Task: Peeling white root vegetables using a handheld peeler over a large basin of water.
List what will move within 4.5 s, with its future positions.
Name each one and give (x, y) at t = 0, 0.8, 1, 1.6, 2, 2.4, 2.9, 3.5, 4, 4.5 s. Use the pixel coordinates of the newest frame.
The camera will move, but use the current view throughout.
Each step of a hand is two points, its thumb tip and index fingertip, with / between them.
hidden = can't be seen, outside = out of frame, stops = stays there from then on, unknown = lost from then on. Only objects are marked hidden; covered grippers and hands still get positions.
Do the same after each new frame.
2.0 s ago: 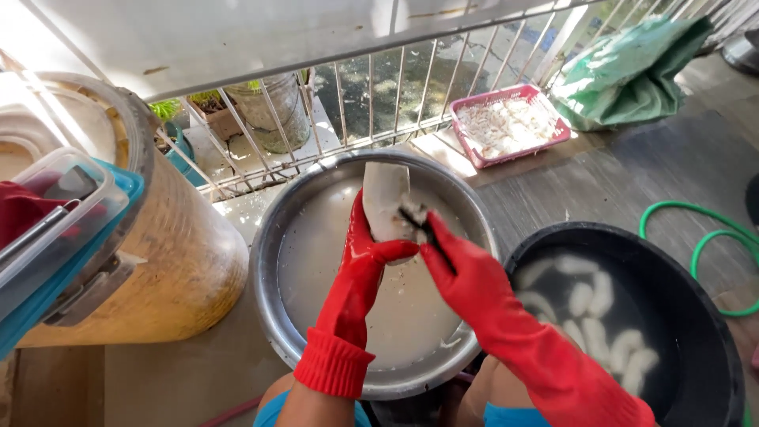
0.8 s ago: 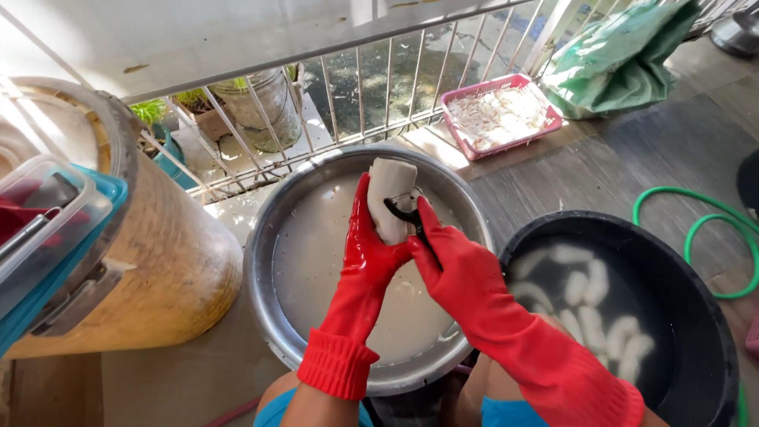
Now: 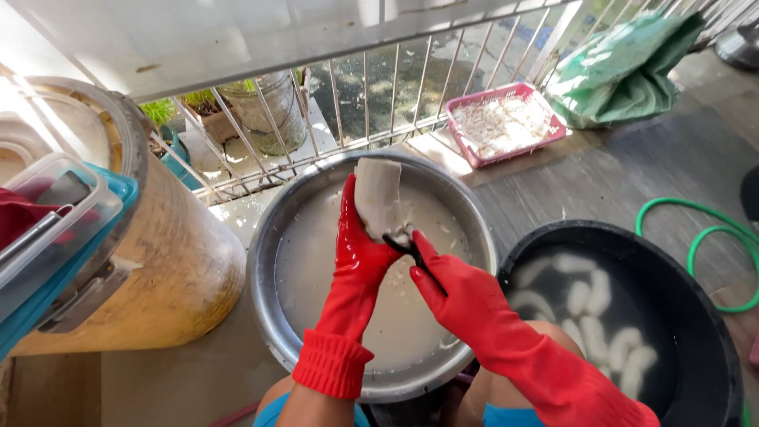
white root vegetable piece: (378, 198) (390, 199) (404, 212) (391, 208) (378, 209) (379, 201) (355, 246) (380, 338) (366, 292) (371, 212)
black peeler: (413, 254) (433, 226) (433, 198) (424, 236) (417, 246) (420, 259) (449, 276) (429, 327) (428, 273) (411, 254)
left hand: (417, 221)/(356, 164) (429, 247)/(368, 172) (440, 250)/(389, 180) (417, 253)/(385, 186) (392, 241)/(376, 190) (388, 248)/(373, 189) (368, 253)/(348, 231) (377, 347)/(369, 329) (378, 304)/(369, 281) (382, 189)/(353, 196)
right hand: (415, 272)/(414, 236) (435, 245)/(434, 212) (432, 218)/(437, 181) (426, 255)/(430, 220) (417, 269)/(418, 233) (426, 281)/(425, 239) (452, 289)/(450, 274) (436, 342)/(429, 332) (436, 283)/(434, 275) (421, 277)/(415, 244)

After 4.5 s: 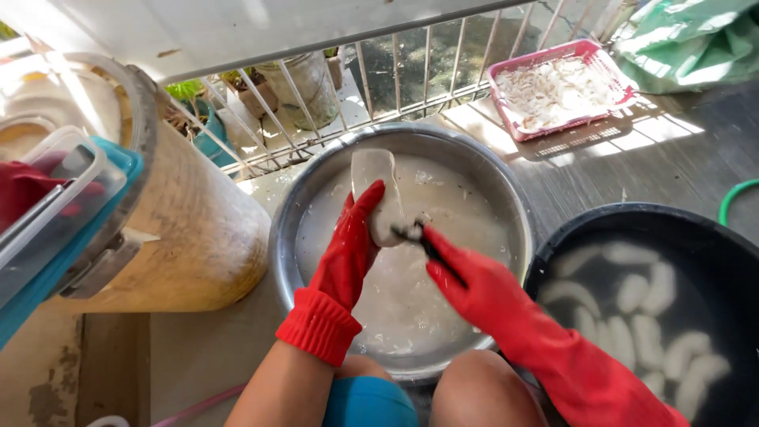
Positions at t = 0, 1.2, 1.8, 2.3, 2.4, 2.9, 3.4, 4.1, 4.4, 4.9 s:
white root vegetable piece: (378, 196) (344, 199) (342, 200) (375, 203) (383, 208) (390, 240) (397, 235) (393, 235) (396, 235) (387, 230)
yellow-handled metal peeler: hidden hidden hidden hidden (633, 318) (422, 230) (419, 220) (429, 246) (438, 227) (430, 236)
left hand: (386, 171)/(364, 177) (359, 208)/(343, 193) (325, 183)/(352, 191) (364, 189)/(385, 196) (366, 193)/(392, 198) (354, 220)/(386, 223) (363, 208)/(395, 215) (375, 213)/(405, 222) (375, 214)/(406, 223) (364, 207)/(399, 216)
right hand: (432, 270)/(428, 233) (613, 391)/(615, 396) (635, 344)/(631, 347) unknown

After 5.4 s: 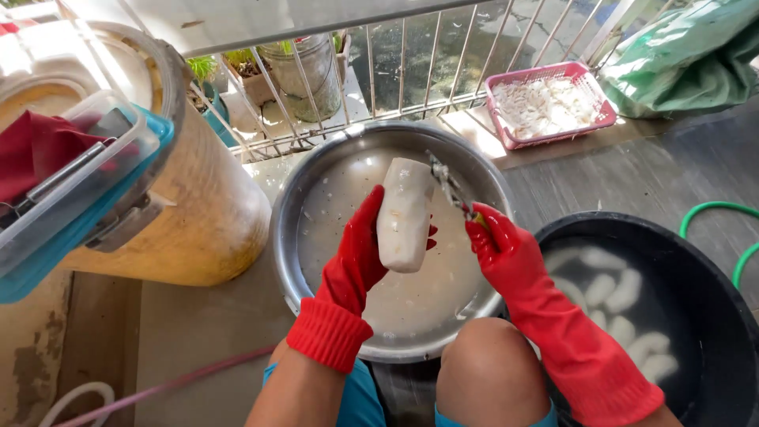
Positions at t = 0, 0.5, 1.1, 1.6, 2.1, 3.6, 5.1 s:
yellow-handled metal peeler: (457, 196) (456, 190) (432, 206) (435, 202) (420, 225) (432, 219) (417, 239)
left hand: (381, 205)/(411, 217) (377, 196)/(411, 207) (394, 199)/(411, 190) (383, 199)/(409, 199) (386, 189)/(415, 197) (376, 187)/(408, 196) (398, 208)/(399, 225)
right hand: (468, 234)/(474, 214) (463, 225)/(470, 201) (448, 234)/(448, 214) (448, 233)/(454, 210) (442, 243)/(447, 221) (446, 246)/(447, 226) (443, 253)/(448, 232)

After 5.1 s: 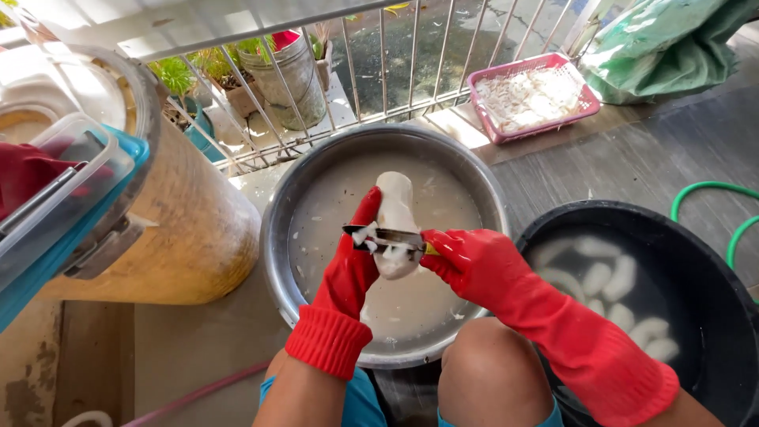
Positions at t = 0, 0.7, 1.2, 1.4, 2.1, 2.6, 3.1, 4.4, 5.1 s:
white root vegetable piece: (395, 224) (392, 227) (394, 236) (395, 232) (403, 239) (406, 249) (405, 245) (398, 240) (379, 220)
yellow-handled metal peeler: (401, 241) (415, 241) (440, 192) (413, 237) (410, 237) (443, 192) (418, 230) (430, 211) (424, 255)
left hand: (380, 211)/(381, 228) (363, 194)/(390, 219) (376, 198)/(402, 212) (376, 198)/(405, 214) (395, 210)/(417, 219) (411, 203)/(411, 206) (397, 230)/(399, 220) (371, 195)/(404, 208) (361, 178)/(358, 192)
right hand: (427, 253)/(431, 231) (437, 251)/(439, 230) (452, 224)/(454, 206) (432, 250)/(433, 226) (438, 243)/(440, 221) (454, 223)/(459, 204) (441, 242)/(442, 224) (443, 236)/(448, 217) (449, 279)/(451, 262)

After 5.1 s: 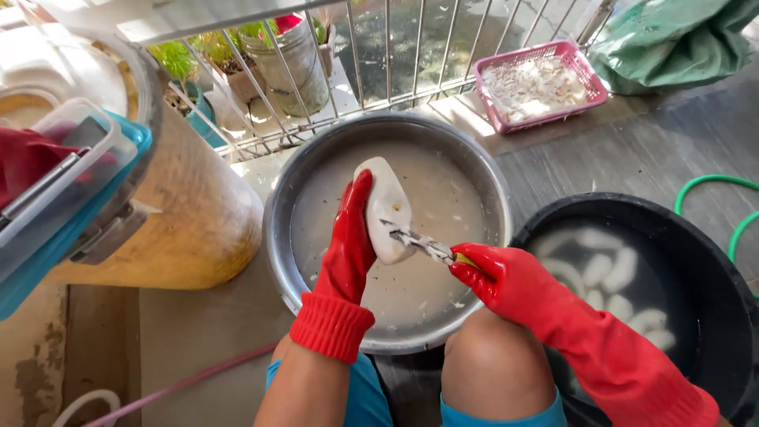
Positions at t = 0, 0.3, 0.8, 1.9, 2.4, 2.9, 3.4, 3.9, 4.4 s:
white root vegetable piece: (387, 210) (391, 215) (400, 220) (406, 224) (411, 218) (422, 227) (423, 228) (420, 227) (416, 216)
yellow-handled metal peeler: (431, 246) (429, 241) (451, 201) (442, 201) (417, 227) (452, 206) (439, 185) (451, 189) (448, 201)
left hand: (370, 168)/(366, 181) (376, 166)/(369, 177) (373, 179)/(386, 190) (386, 180)/(385, 179) (384, 183)/(387, 182) (411, 185)/(401, 179) (403, 182)/(434, 196) (397, 175)/(421, 187) (399, 187)/(402, 178)
right hand: (456, 270)/(457, 253) (456, 267)/(454, 245) (469, 232)/(471, 220) (456, 232)/(461, 207) (445, 240)/(448, 220) (455, 217)/(440, 218) (454, 213)/(457, 196) (468, 218)/(471, 206) (466, 227)/(463, 216)

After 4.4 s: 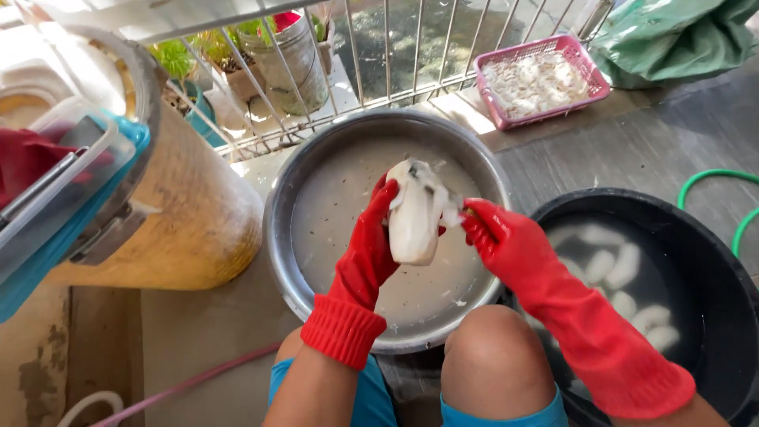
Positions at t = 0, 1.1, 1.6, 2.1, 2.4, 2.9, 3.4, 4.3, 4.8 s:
white root vegetable piece: (414, 213) (422, 231) (427, 240) (374, 225) (356, 263) (379, 288) (378, 282) (404, 243) (404, 241)
yellow-handled metal peeler: (446, 198) (441, 198) (459, 171) (452, 243) (448, 261) (435, 282) (453, 256) (413, 234) (445, 223)
left hand: (396, 184)/(400, 175) (448, 235)/(416, 182) (460, 259)/(424, 186) (405, 222)/(382, 193) (378, 249)/(357, 241) (389, 300)/(376, 295) (396, 279)/(388, 273) (391, 268)/(390, 231) (393, 259)/(391, 225)
right hand: (464, 224)/(461, 214) (463, 219)/(467, 206) (470, 199)/(474, 190) (461, 252)/(467, 252) (454, 270)/(460, 267) (444, 296)/(445, 285) (454, 274)/(464, 269) (427, 252)/(432, 241) (448, 238)/(455, 240)

